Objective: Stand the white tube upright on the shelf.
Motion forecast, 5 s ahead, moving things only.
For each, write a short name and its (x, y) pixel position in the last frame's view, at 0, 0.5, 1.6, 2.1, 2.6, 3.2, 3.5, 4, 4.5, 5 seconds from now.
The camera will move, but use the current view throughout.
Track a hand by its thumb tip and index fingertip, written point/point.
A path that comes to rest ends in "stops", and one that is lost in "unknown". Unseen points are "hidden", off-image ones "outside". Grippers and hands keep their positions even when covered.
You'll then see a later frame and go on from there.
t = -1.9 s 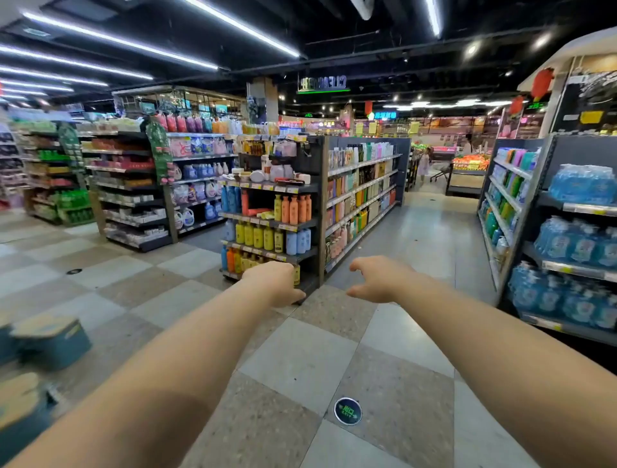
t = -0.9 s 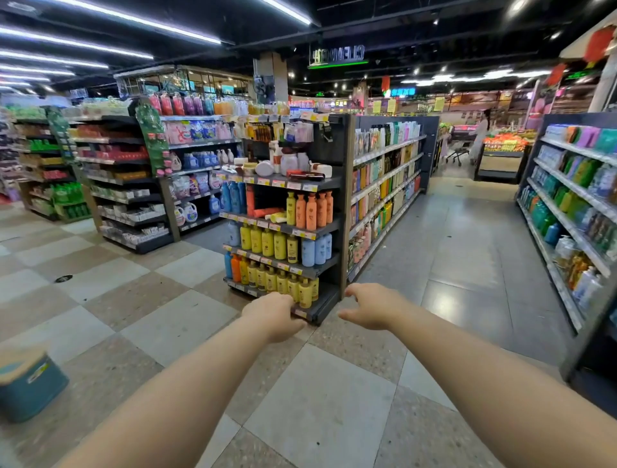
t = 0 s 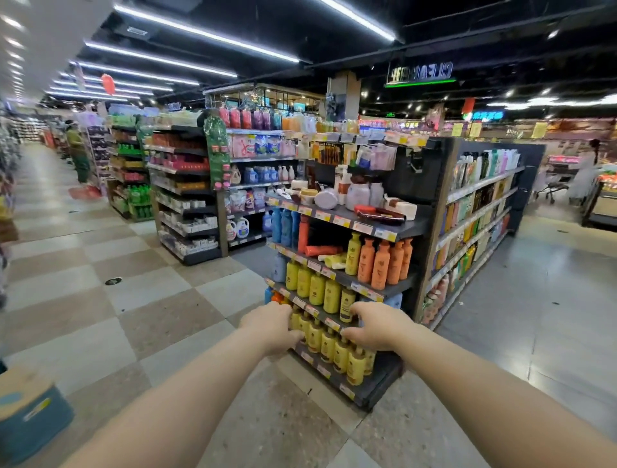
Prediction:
white tube with black print: hidden (284, 196) (284, 196) (284, 196) (284, 196) (286, 196) (285, 195) (276, 175) (275, 181) (277, 185)
left hand: (307, 330)/(293, 317) (273, 259)/(267, 254) (271, 204)/(268, 202) (261, 196)/(261, 194) (271, 189)/(272, 186) (283, 198)/(291, 196) (282, 198)/(289, 196) (278, 184)/(277, 179) (274, 193)/(278, 187) (275, 194)/(279, 189)
right hand: (339, 327)/(349, 310) (295, 255)/(306, 246) (282, 203)/(287, 200) (271, 193)/(277, 192) (282, 188)/(286, 187) (292, 190)/(295, 189) (293, 187)/(298, 186) (273, 178)/(275, 178) (272, 183)/(275, 182) (273, 190)/(277, 187)

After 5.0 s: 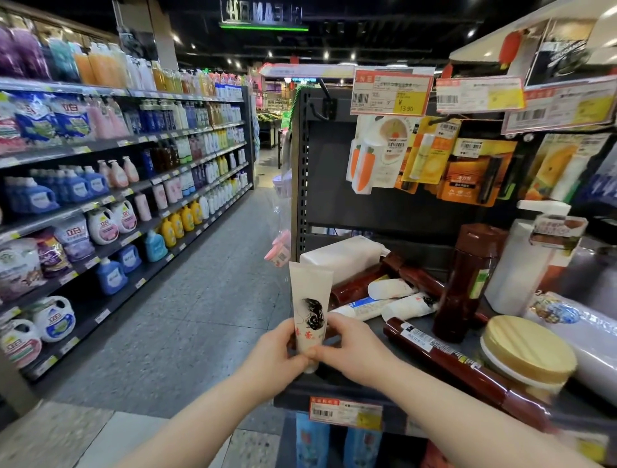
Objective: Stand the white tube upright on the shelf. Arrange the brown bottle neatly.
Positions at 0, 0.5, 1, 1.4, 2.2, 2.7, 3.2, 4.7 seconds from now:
brown bottle with yellow sticker: (465, 371) (465, 371) (465, 371) (474, 377) (457, 306) (460, 309) (452, 309) (538, 322)
jar with gold lid: (525, 357) (525, 357) (525, 357) (525, 357) (525, 357) (525, 357) (516, 365) outside
left hand: (313, 356)/(316, 322) (320, 343)/(299, 282) (446, 292)/(435, 230) (446, 389)/(472, 352) (458, 315)/(465, 293) (468, 346)/(465, 292) (463, 350)/(448, 298) (545, 366)/(538, 321)
right hand: (305, 347)/(303, 319) (337, 341)/(334, 309) (416, 305)/(410, 287) (479, 311)/(466, 296) (470, 308)/(458, 263) (458, 315)/(461, 270) (499, 374)/(491, 309) outside

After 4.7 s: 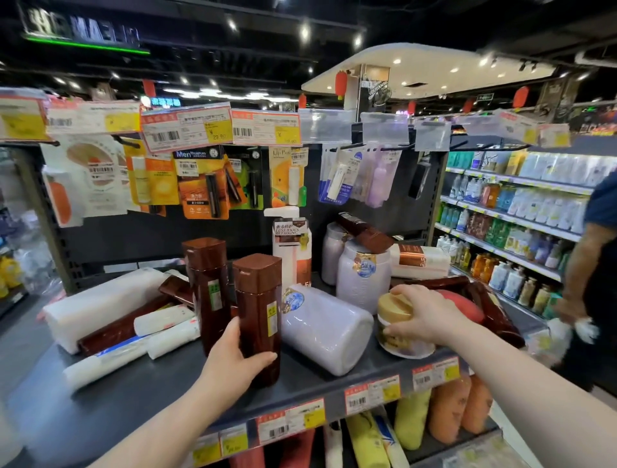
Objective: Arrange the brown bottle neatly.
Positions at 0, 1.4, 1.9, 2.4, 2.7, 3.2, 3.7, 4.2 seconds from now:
jar with gold lid: (405, 325) (408, 316) (408, 316) (408, 316) (398, 322) (426, 284) (463, 284) (473, 282)
large white wide bottle: (323, 328) (305, 327) (309, 327) (341, 326) (345, 325) (344, 325) (347, 322) (340, 326)
left hand: (274, 356)/(265, 316) (245, 357)/(229, 326) (302, 366)/(295, 329) (346, 321)/(318, 310) (348, 306)/(302, 302) (348, 303)/(301, 298) (344, 299)/(309, 291) (334, 303)/(307, 304)
right hand: (380, 329)/(389, 287) (299, 352)/(312, 291) (299, 349)/(314, 289) (344, 306)/(346, 292) (394, 333)/(382, 284) (418, 294)/(409, 250) (427, 281)/(422, 245) (341, 290)/(341, 303)

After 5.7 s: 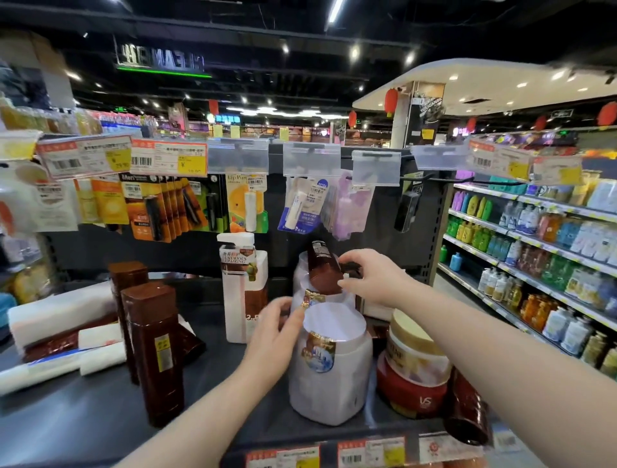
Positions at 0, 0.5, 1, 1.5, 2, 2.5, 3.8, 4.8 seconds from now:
brown bottle with yellow sticker: (156, 352) (156, 352) (156, 352) (156, 352) (160, 350) (39, 371) (69, 359) (21, 399)
brown bottle with green sticker: (324, 267) (321, 264) (292, 267) (262, 316) (219, 327) (153, 344) (150, 350) (147, 353)
left hand: (305, 308)/(300, 295) (321, 284)/(313, 250) (307, 266)/(299, 244) (271, 309)/(251, 270) (192, 371)/(154, 347) (85, 388)/(53, 367) (106, 414)/(66, 370) (124, 287)/(111, 274)
right hand: (335, 279)/(335, 255) (313, 267)/(312, 243) (302, 240)/(299, 237) (235, 278)/(241, 249) (189, 296)/(210, 254) (121, 316)/(146, 275) (138, 379)/(146, 343) (134, 251)/(145, 248)

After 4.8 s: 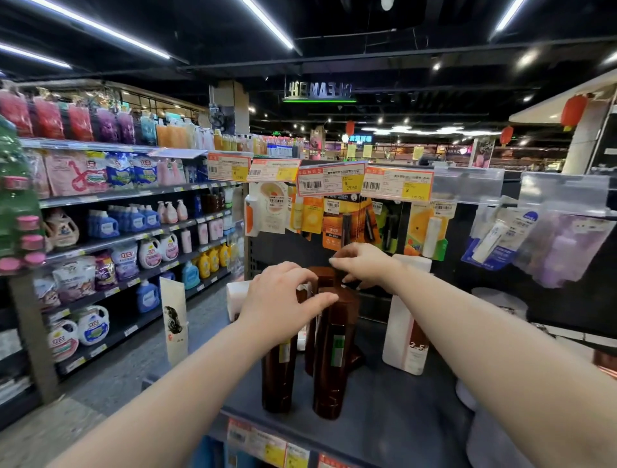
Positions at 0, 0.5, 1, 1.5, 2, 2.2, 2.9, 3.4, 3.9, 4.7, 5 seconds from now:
brown bottle with green sticker: (334, 352) (334, 352) (334, 352) (334, 352) (334, 352) (334, 352) (345, 362) stops
brown bottle with green sticker: (357, 357) (367, 363) (377, 368) (389, 386) (393, 336) (378, 345) (360, 300) (361, 296) (355, 293) (347, 299) (347, 299)
left hand: (335, 290)/(319, 276) (318, 284)/(310, 278) (312, 288)/(311, 299) (307, 290)/(300, 287) (341, 303)/(333, 270) (355, 323)/(347, 273) (358, 314)/(350, 280) (353, 324)/(354, 284) (352, 325)/(353, 282) (280, 273)/(282, 266) (280, 285)/(277, 275)
right hand: (330, 258)/(332, 256) (343, 329)/(346, 324) (373, 382)/(387, 367) (373, 392)/(389, 374) (363, 353)/(399, 311) (359, 355)/(374, 327) (340, 342)/(346, 319) (352, 346)/(351, 327) (355, 352)/(346, 325) (302, 258)/(313, 256) (297, 258)/(305, 252)

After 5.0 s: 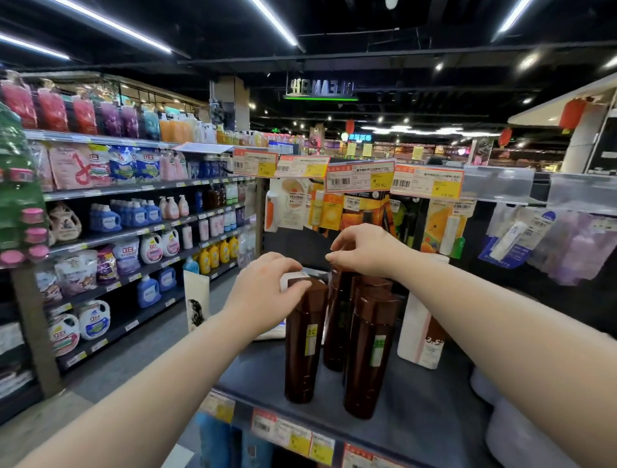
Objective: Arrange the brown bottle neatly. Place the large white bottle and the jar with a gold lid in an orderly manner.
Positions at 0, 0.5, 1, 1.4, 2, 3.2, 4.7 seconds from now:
brown bottle with yellow sticker: hidden hidden outside outside outside outside (344, 344)
left hand: (308, 278)/(303, 268) (429, 307)/(423, 283) outside/(614, 373) outside outside outside (324, 352)/(304, 319)
right hand: (324, 252)/(329, 247) (445, 284)/(451, 276) outside outside outside outside (326, 278)/(337, 244)

